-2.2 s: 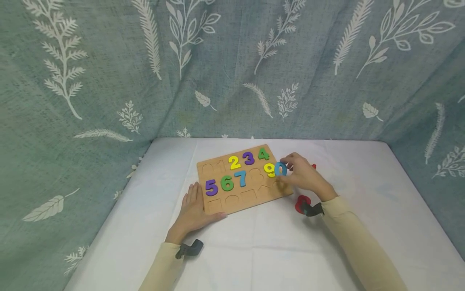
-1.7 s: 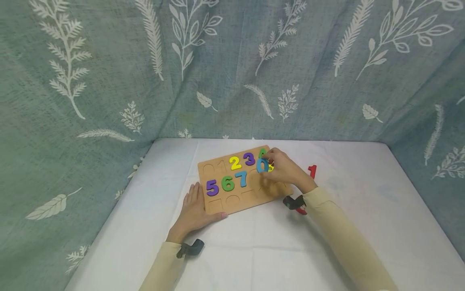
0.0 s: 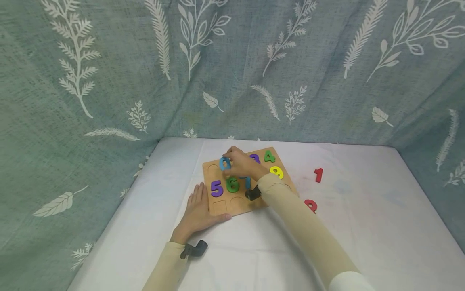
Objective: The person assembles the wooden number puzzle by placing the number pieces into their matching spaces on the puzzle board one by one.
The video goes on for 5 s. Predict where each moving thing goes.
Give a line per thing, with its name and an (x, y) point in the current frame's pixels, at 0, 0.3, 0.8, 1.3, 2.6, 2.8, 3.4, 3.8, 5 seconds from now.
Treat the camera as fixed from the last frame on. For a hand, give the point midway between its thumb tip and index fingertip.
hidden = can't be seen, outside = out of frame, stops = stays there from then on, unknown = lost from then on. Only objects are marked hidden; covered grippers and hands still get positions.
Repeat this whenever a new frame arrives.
blue number 0 piece: (225, 164) (221, 165) (215, 168) stops
right hand: (215, 164) (211, 166) (205, 167) (202, 168) (203, 168) (205, 165) (227, 150) (253, 145) (314, 155)

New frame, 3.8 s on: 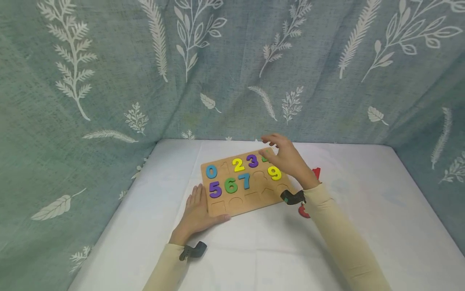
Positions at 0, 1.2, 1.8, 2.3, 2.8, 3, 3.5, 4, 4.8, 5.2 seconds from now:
red number 1 piece: (317, 173) (317, 173) (317, 173) (317, 172) (317, 173) (317, 173) (316, 172) (312, 169) (300, 166) (288, 163)
right hand: (250, 145) (311, 154) (309, 166) (307, 172) (306, 173) (306, 174) (305, 173) (300, 170) (288, 166) (278, 164)

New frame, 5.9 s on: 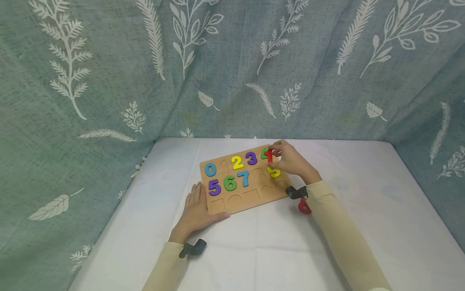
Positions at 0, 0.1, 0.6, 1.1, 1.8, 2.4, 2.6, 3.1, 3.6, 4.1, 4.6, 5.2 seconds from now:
red number 1 piece: (270, 156) (266, 155) (255, 154) (246, 153) (235, 155) (228, 159) (227, 160) (226, 163) stops
right hand: (258, 157) (255, 156) (244, 154) (235, 155) (224, 156) (219, 159) (217, 160) (217, 163) (215, 166) (214, 166) (214, 166) (224, 154)

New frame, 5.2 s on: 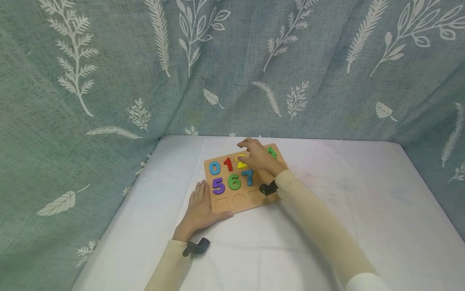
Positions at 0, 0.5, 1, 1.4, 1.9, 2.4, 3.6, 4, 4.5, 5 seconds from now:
red number 8 piece: (313, 205) (313, 205) (313, 205) (313, 205) (313, 205) (313, 205) (313, 202) (311, 196) (303, 188) (297, 181)
right hand: (228, 152) (255, 150) (289, 161) (306, 177) (304, 199) (302, 206) (302, 202) (299, 197) (292, 189) (285, 183)

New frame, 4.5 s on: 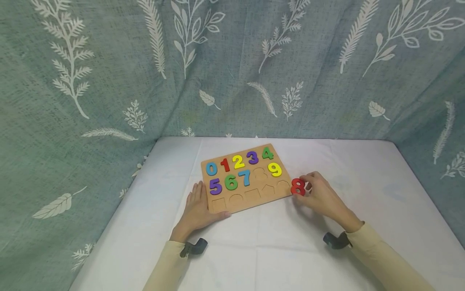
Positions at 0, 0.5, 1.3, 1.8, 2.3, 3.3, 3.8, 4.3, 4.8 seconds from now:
red number 8 piece: (298, 187) (292, 180) (280, 172) (273, 168) (266, 168) (260, 172) stops
right hand: (288, 188) (281, 183) (269, 173) (262, 170) (255, 168) (250, 173) stops

